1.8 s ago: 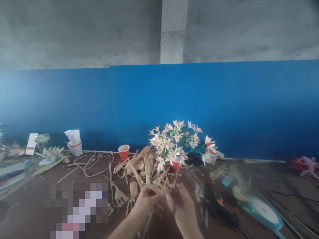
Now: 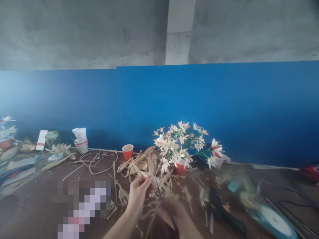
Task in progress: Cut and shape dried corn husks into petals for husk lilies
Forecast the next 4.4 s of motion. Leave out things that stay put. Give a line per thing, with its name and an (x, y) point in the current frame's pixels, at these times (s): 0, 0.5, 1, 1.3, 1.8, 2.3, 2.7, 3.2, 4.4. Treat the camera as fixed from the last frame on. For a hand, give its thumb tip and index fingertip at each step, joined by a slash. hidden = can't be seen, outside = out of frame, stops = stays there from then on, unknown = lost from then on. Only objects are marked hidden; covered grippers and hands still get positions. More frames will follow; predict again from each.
small pale corn husk piece: (155, 182) (155, 181) (154, 182) (153, 185) (153, 186) (153, 186) (151, 186) (151, 187) (150, 190)
left hand: (153, 176)/(151, 183) (153, 176)/(151, 182) (153, 176)/(150, 182) (152, 176)/(151, 182) (152, 175)/(149, 183) (153, 177)/(149, 185) (151, 179)/(151, 187) (150, 178)/(151, 189) (150, 183)/(146, 193)
right hand: (160, 209)/(159, 211) (159, 209)/(159, 212) (159, 210)/(159, 212) (160, 210)/(159, 213) (160, 212)/(160, 214) (158, 216)/(159, 216) (158, 219)/(159, 217) (159, 218)/(160, 220) (157, 225)/(160, 226)

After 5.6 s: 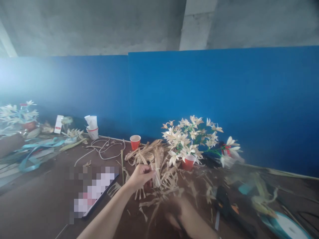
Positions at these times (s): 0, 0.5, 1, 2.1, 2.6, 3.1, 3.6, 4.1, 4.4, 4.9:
small pale corn husk piece: (157, 179) (157, 179) (157, 176) (160, 173) (161, 173) (157, 174) (158, 179) stops
left hand: (158, 172)/(152, 179) (158, 172)/(152, 179) (158, 170)/(154, 178) (158, 168)/(157, 173) (158, 168)/(156, 174) (156, 167)/(153, 175) (159, 174)/(156, 180) (160, 175)/(155, 182) (161, 175)/(158, 183) (159, 189)/(164, 179)
right hand: (163, 213)/(164, 214) (165, 208)/(166, 216) (165, 211)/(166, 212) (164, 208)/(163, 204) (163, 208)/(163, 204) (167, 206)/(168, 208) (166, 209)/(168, 209) (164, 213)/(166, 212) (166, 213)/(167, 212) (166, 212)/(167, 209)

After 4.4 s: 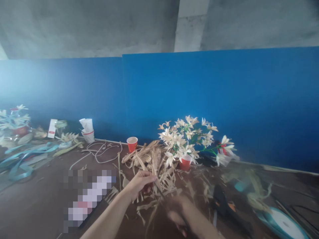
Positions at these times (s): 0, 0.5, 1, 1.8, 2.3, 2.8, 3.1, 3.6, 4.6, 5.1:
small pale corn husk piece: (157, 184) (157, 182) (154, 181) (142, 162) (144, 167) (154, 174) (164, 187) (166, 190) (170, 190) (176, 184)
left hand: (158, 176)/(155, 185) (157, 191)/(162, 180) (152, 191)/(160, 179) (143, 166)/(143, 160) (141, 166)/(145, 163) (155, 174)/(158, 175) (164, 189)/(168, 185) (165, 192)/(167, 196) (164, 190)/(167, 195) (162, 186)/(163, 193)
right hand: (164, 215)/(166, 214) (164, 214)/(165, 211) (161, 215)/(162, 211) (160, 231)/(154, 207) (156, 228)/(152, 203) (168, 194)/(164, 193) (168, 191)/(166, 190) (169, 191)/(169, 195) (173, 191)/(171, 195) (179, 189)/(176, 188)

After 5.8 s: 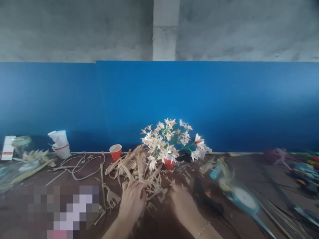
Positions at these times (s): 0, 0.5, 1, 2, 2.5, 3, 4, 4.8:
long greenish corn husk strip: (103, 182) (103, 182) (103, 182) (103, 182) (103, 182) (103, 182) (103, 182) (112, 155)
left hand: (143, 189)/(147, 189) (145, 193)/(150, 191) (129, 177)/(134, 175) (135, 184)/(142, 178) (156, 207)/(165, 206) (180, 231)/(182, 223) (134, 192)/(133, 199) (113, 161)/(113, 167)
right hand: (176, 198)/(170, 201) (174, 199)/(168, 202) (161, 217)/(160, 215) (169, 200)/(165, 204) (177, 193)/(171, 193) (178, 183)/(175, 188) (195, 177)/(190, 181) (165, 192)/(163, 196)

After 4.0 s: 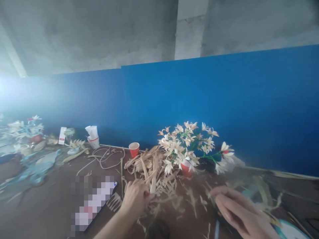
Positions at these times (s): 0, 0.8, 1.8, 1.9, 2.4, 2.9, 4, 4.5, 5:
long greenish corn husk strip: (122, 173) (130, 153) (159, 170) (159, 171) (162, 171) (163, 172) (154, 170) (159, 173) (159, 173)
left hand: (148, 192)/(147, 198) (131, 158)/(131, 164) (161, 183)/(160, 193) (164, 188)/(161, 192) (163, 186)/(160, 190) (159, 189)/(160, 194) (143, 164)/(142, 169) (177, 186)/(173, 197) (183, 213)/(180, 216)
right hand: (218, 193)/(211, 196) (180, 201)/(177, 204) (164, 191)/(163, 193) (164, 192)/(163, 195) (166, 190)/(164, 193) (168, 190)/(167, 196) (159, 176)/(155, 173) (181, 189)/(179, 194) (181, 209)/(175, 214)

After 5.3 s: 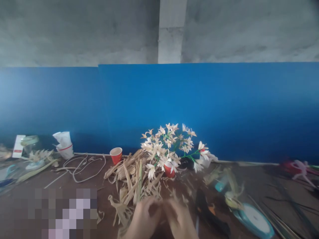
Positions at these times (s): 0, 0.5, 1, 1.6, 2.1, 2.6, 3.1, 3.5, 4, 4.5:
left hand: (160, 207)/(163, 213) (159, 205)/(164, 210) (159, 202)/(161, 208) (159, 205)/(163, 207) (161, 200)/(158, 210) (151, 189)/(150, 200) (156, 205)/(161, 194) (162, 204)/(165, 212) (158, 205)/(162, 209) (160, 206)/(163, 208)
right hand: (164, 203)/(160, 208) (163, 203)/(160, 207) (164, 206)/(161, 206) (163, 202)/(160, 209) (165, 209)/(160, 200) (167, 205)/(166, 196) (168, 204)/(165, 205) (168, 209)/(163, 207) (171, 204)/(166, 205) (170, 204)/(166, 203)

